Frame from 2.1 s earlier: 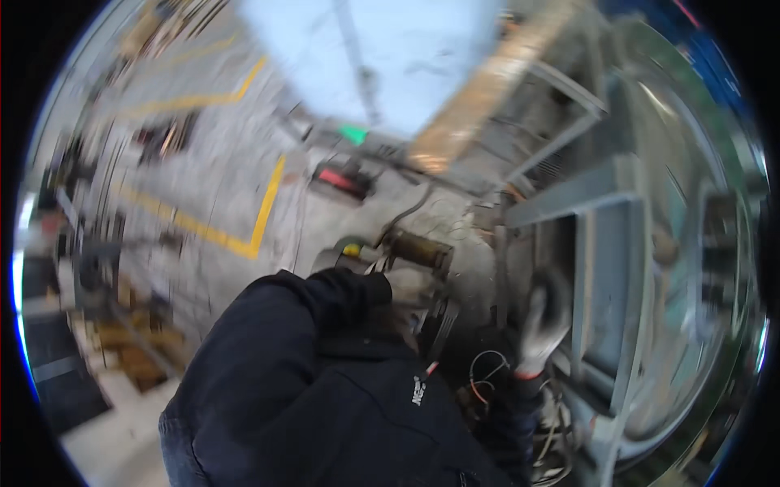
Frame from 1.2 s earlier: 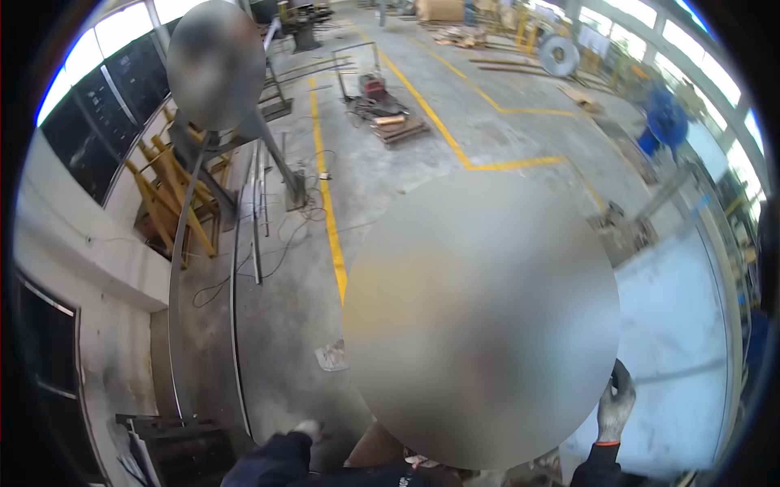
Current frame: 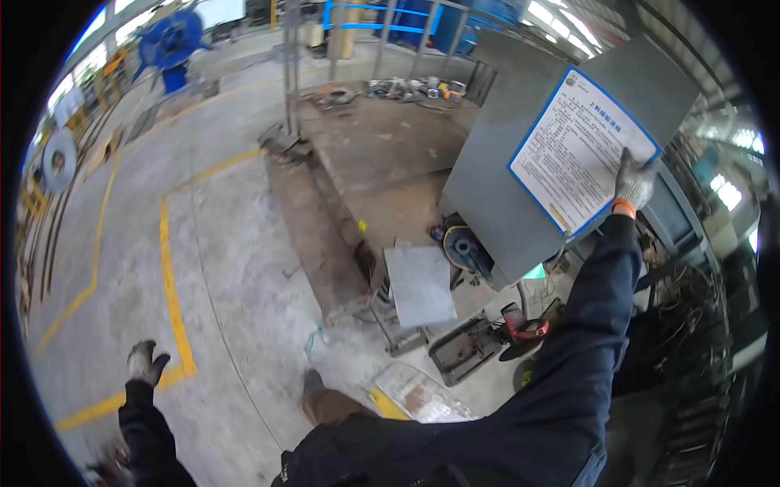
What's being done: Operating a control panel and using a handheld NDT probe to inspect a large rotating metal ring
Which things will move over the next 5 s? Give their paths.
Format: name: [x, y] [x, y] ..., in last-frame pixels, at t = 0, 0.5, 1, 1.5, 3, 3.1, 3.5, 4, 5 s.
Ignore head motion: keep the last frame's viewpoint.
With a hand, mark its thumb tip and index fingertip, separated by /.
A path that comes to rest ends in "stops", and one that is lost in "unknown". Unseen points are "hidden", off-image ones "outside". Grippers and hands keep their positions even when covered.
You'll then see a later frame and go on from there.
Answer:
rotary knob on silver speed controller: hidden hidden [585, 36] [593, 81] [593, 82] [592, 82] [591, 89] [590, 92] [593, 81]
rotary knob on yellowed speed controller: hidden hidden [576, 43] [582, 84] [577, 72] [577, 72] [577, 73] [575, 78] [579, 72]
left hand: [166, 362]/[152, 347] [345, 79]/[346, 70] [527, 22]/[528, 26] [587, 92]/[595, 98] [579, 90]/[584, 96] [579, 90]/[584, 96] [581, 94]/[584, 98] [581, 96]/[585, 100] [582, 90]/[585, 95]
right hand: [621, 145]/[648, 157] [550, 55]/[555, 56] [548, 63]/[549, 63] [572, 86]/[575, 90] [563, 86]/[568, 91] [563, 85]/[569, 90] [566, 88]/[570, 93] [564, 92]/[570, 96] [566, 85]/[572, 90]

